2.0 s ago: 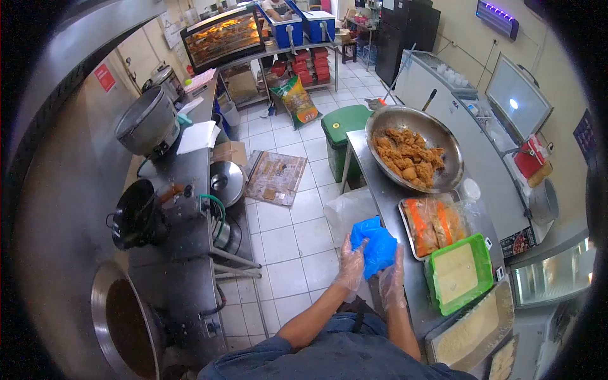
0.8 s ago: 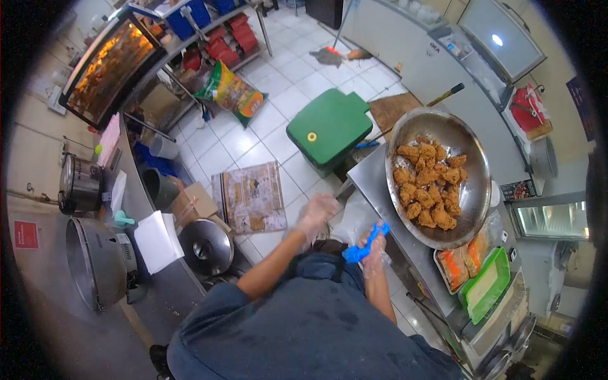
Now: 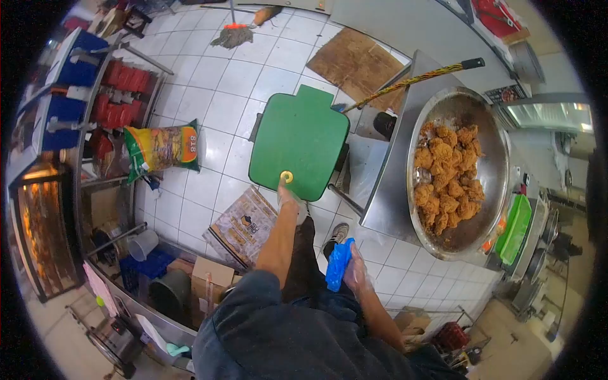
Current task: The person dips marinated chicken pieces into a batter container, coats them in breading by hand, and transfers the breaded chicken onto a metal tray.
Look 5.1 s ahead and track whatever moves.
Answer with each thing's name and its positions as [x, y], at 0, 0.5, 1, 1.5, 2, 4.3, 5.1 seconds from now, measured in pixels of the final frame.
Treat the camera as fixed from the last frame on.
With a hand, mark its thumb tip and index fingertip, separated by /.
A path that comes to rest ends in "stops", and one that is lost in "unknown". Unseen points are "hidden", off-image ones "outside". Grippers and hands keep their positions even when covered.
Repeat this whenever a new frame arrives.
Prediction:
green trash bin lid: [298, 144] [301, 163] stops
clear plastic chicken bag with orange marinade: [502, 213] [502, 213] [502, 213] [502, 213] [502, 213] [506, 212] [522, 234]
black-handled kitchen knife: hidden hidden hidden [534, 264] [534, 264] hidden [537, 279]
left hand: [284, 177]/[293, 176] [279, 192]/[283, 191] [398, 288]/[397, 278] [458, 331]/[482, 312] [516, 280]/[511, 277] [523, 199]/[521, 194] [536, 226]/[532, 218]
right hand: [358, 242]/[339, 245] [332, 195]/[316, 196] [404, 298]/[398, 294] [468, 315]/[467, 302] [495, 300]/[492, 296] [540, 277]/[539, 273] [539, 275]/[539, 268]

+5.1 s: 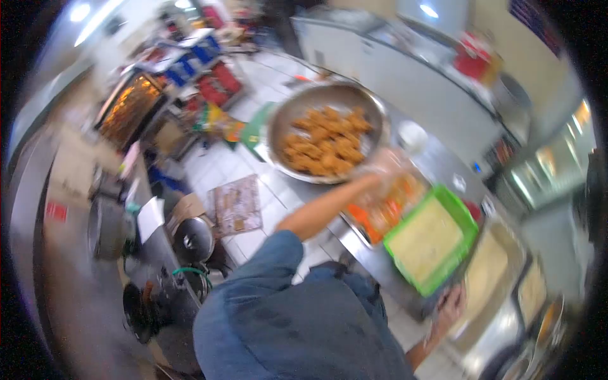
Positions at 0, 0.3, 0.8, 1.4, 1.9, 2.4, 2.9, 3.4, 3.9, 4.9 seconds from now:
clear plastic chicken bag with orange marinade: [399, 192] [395, 195] [399, 189] [399, 192] [397, 191] [398, 201] [396, 195] [401, 201] [393, 199] [388, 199]
black-handled kitchen knife: [448, 290] [465, 268] [474, 277] [443, 246] [419, 223] [426, 216] [509, 299] [489, 332] [504, 329] hidden
left hand: [406, 163]/[402, 159] [404, 169]/[399, 165] [418, 173]/[407, 170] [416, 177]/[408, 173] [412, 176]/[404, 173] [418, 188]/[409, 185] [398, 171]/[394, 174] [411, 180]/[407, 176] [395, 186]/[391, 186] [376, 160]/[372, 159]
right hand: [457, 285]/[459, 275] [457, 290]/[460, 279] [462, 300]/[468, 290] [437, 267]/[442, 254] [415, 246]/[418, 230] [418, 220]/[418, 217] [503, 303]/[504, 305] [479, 343]/[480, 344] [487, 270]/[492, 261] [409, 219]/[410, 217]

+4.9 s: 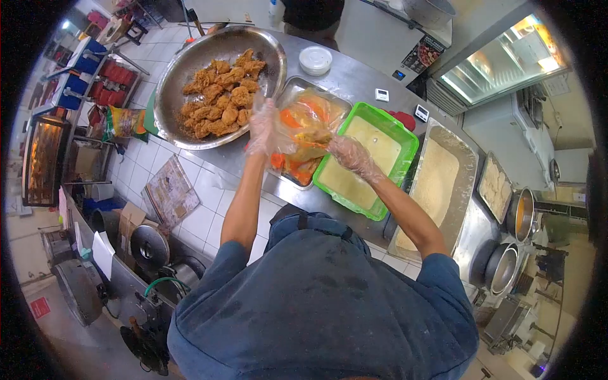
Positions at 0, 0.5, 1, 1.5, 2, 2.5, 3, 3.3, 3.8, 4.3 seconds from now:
clear plastic chicken bag with orange marinade: [302, 136] [294, 141] [292, 138] [296, 135] [300, 131] [305, 136] [296, 136] [298, 134] [286, 137] [301, 139]
handful of marinated raw chicken: hidden hidden hidden hidden [339, 126] [373, 163] [349, 175] stops
handful of marinated raw chicken: hidden hidden hidden hidden hidden hidden hidden hidden [290, 148] [357, 142]
left hand: [271, 101]/[268, 100] [290, 108]/[290, 122] [287, 105]/[291, 111] [285, 102]/[286, 110] [283, 100]/[284, 107] [288, 100]/[288, 104] [289, 106]/[288, 112] [289, 110]/[289, 116] [284, 103]/[284, 114] [290, 105]/[286, 110]
right hand: [332, 151]/[333, 149] [305, 153]/[300, 148] [310, 146]/[302, 137] [314, 135]/[306, 129] [321, 117]/[323, 119] [374, 151]/[373, 152] [324, 139]/[320, 132] [307, 137]/[304, 133] [312, 137]/[303, 134] [368, 151]/[366, 136]

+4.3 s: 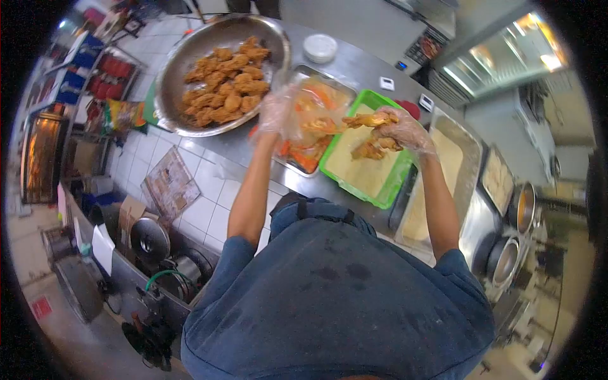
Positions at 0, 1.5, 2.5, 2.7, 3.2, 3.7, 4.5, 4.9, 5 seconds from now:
clear plastic chicken bag with orange marinade: [309, 123] [305, 120] [300, 118] [300, 119] [299, 119] [307, 129] [291, 121] [285, 125] [285, 127]
handful of marinated raw chicken: hidden hidden hidden hidden [303, 112] [372, 140] [336, 121] stops
left hand: [297, 89]/[293, 95] [304, 100]/[304, 97] [310, 84]/[304, 89] [311, 83]/[303, 91] [298, 89]/[288, 102] [295, 91]/[288, 97] [293, 97]/[286, 107] [283, 96]/[279, 107] [284, 95]/[279, 106]
right hand: [377, 135]/[375, 121] [315, 134]/[310, 123] [305, 131]/[302, 126] [304, 139]/[303, 131] [315, 133]/[314, 123] [368, 137]/[369, 135] [298, 130]/[299, 129] [295, 130]/[289, 130] [295, 132]/[292, 128]

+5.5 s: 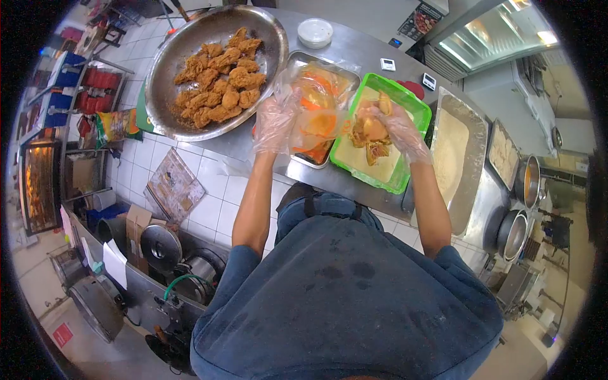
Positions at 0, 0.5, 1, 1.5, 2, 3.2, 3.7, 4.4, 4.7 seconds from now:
green trash bin lid: [142, 110] [142, 110] [142, 110] [142, 110] [142, 110] [156, 101] [126, 71] [149, 110] [149, 110]
clear plastic chicken bag with orange marinade: [312, 123] [321, 125] [309, 111] [375, 102] [425, 122] [142, 89] [120, 127] hidden hidden
bunch of marinated raw chicken pieces: [376, 109] [378, 128] stops
left hand: [300, 92]/[295, 101] [307, 91]/[302, 95] [325, 92]/[322, 96] [337, 111]/[330, 100] [308, 193]/[302, 186] [150, 126]/[155, 129] [119, 74]/[120, 80] [132, 144]/[132, 143] [131, 145]/[122, 141]
right hand: [370, 110]/[365, 104] [403, 125]/[395, 123] [315, 129]/[319, 110] [402, 117]/[404, 116] [428, 145]/[424, 150] [130, 87]/[140, 77] [122, 123]/[128, 124] [128, 170]/[147, 138] [249, 166]/[266, 155]

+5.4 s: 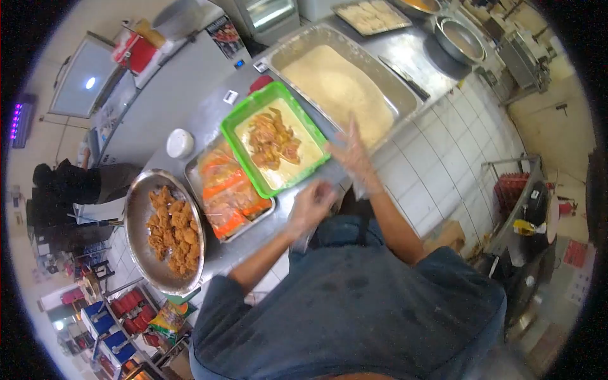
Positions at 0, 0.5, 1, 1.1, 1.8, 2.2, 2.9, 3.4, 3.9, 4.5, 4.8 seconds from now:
rectangular steel pan of breading flour: [340, 90] [341, 85] [354, 87] [349, 83] [341, 91] stops
bunch of marinated raw chicken pieces: [272, 139] [272, 139] [272, 139] [272, 139] [272, 139] [272, 141] [283, 146] [283, 144] [280, 149] [285, 144] [285, 147]
left hand: [334, 193]/[327, 183] [352, 127]/[350, 135] [359, 121]/[360, 129] [356, 121]/[356, 131] [300, 115]/[290, 124] [269, 114]/[264, 122] [285, 135]/[274, 134] [276, 123]/[262, 122] [256, 130]/[251, 130] [257, 123]/[254, 122] [283, 142]/[280, 144]
right hand: [326, 149]/[351, 117] [395, 86]/[398, 80] [406, 84]/[407, 85] [404, 78]/[404, 80] [405, 100]/[407, 91] [397, 100]/[401, 93] [396, 100]/[398, 91] [397, 99]/[399, 90] [398, 109]/[400, 96] [396, 99]/[400, 91] [396, 99]/[399, 92]

